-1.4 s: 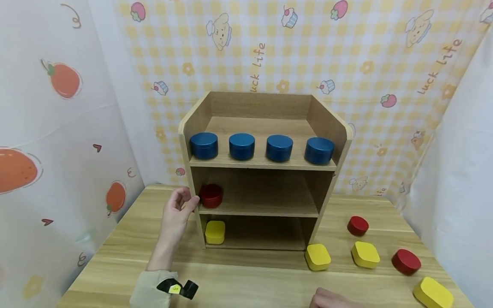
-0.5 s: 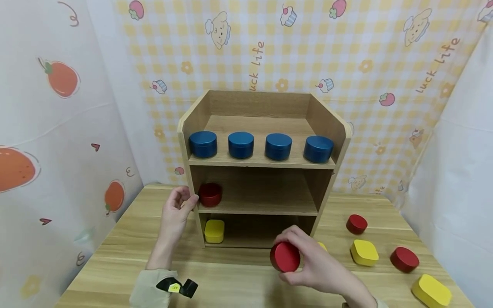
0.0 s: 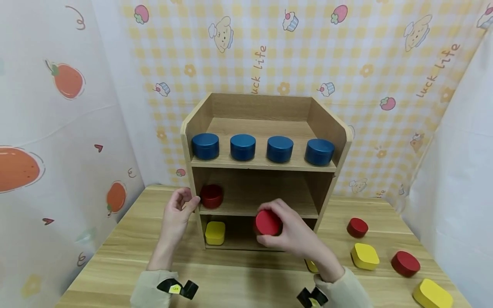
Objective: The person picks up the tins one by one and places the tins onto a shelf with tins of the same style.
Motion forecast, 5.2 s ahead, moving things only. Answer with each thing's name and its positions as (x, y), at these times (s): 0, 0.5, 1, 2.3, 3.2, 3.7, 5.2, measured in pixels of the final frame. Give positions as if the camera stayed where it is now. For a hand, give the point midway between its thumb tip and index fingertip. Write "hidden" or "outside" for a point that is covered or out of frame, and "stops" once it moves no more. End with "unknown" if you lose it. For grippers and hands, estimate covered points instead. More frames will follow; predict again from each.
round red tin: (267, 223) (247, 200) (241, 196) stops
right hand: (255, 226) (235, 201) (232, 196) (231, 194) (258, 209) (297, 218) (364, 218)

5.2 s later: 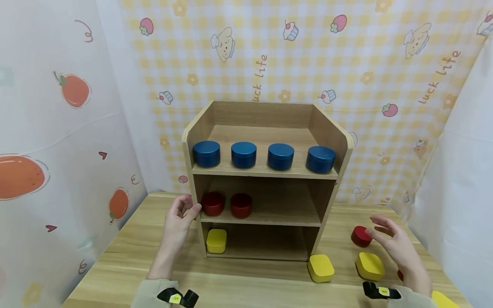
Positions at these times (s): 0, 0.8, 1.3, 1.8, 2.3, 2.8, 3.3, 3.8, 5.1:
round red tin: (361, 236) (361, 236) (362, 236) (361, 235) (362, 231) (365, 225) (365, 218) (362, 214) (323, 217)
right hand: (368, 225) (361, 230) (361, 233) (360, 234) (360, 231) (364, 225) (363, 218) (359, 214) (319, 218)

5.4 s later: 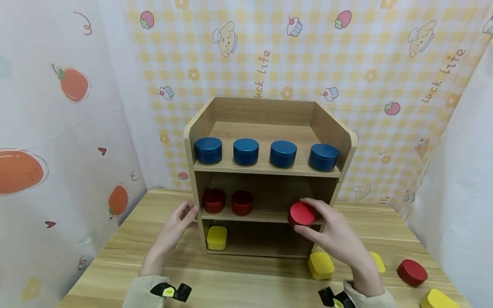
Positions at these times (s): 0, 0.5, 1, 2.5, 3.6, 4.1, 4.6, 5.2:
round red tin: (302, 215) (281, 209) (274, 204) stops
right hand: (296, 217) (276, 209) (268, 203) (267, 200) (288, 220) (319, 233) (348, 239) (366, 252)

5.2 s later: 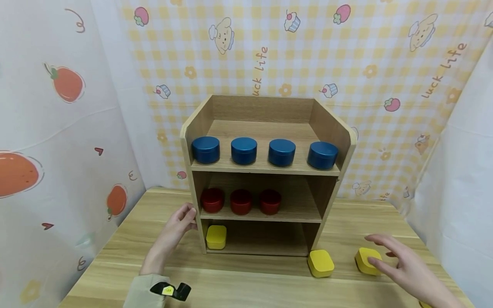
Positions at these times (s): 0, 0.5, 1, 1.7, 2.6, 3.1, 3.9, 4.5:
round red tin: (412, 268) (412, 268) (412, 268) (411, 268) (406, 263) (391, 249) (354, 236) (328, 230)
right hand: (365, 250) (387, 256) (399, 260) (403, 265) (401, 263) (384, 250) (344, 238) (317, 232)

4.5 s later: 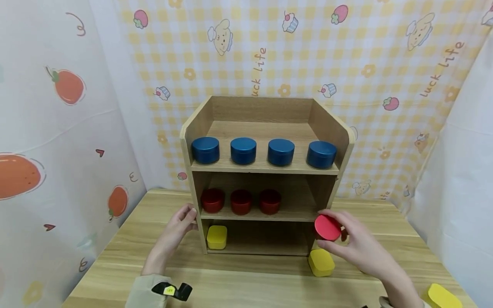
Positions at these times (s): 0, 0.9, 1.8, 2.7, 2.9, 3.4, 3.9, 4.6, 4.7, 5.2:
round red tin: (327, 228) (301, 207) (299, 202) stops
right hand: (317, 231) (295, 206) (296, 197) (295, 197) (294, 199) (299, 212) (320, 233) (326, 249) (325, 250) (319, 257)

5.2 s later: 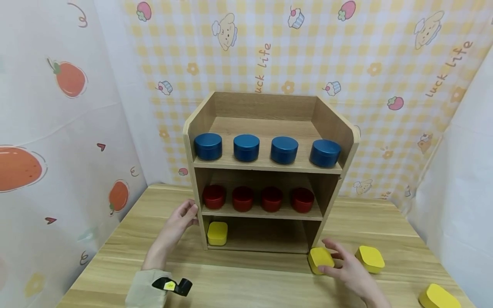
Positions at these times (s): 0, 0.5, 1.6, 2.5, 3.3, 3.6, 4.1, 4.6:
square yellow tin: (320, 260) (321, 261) (320, 260) (317, 264) (276, 254) (258, 245) (245, 235) (240, 233)
right hand: (319, 256) (316, 261) (314, 261) (310, 268) (269, 257) (253, 247) (240, 234) (235, 232)

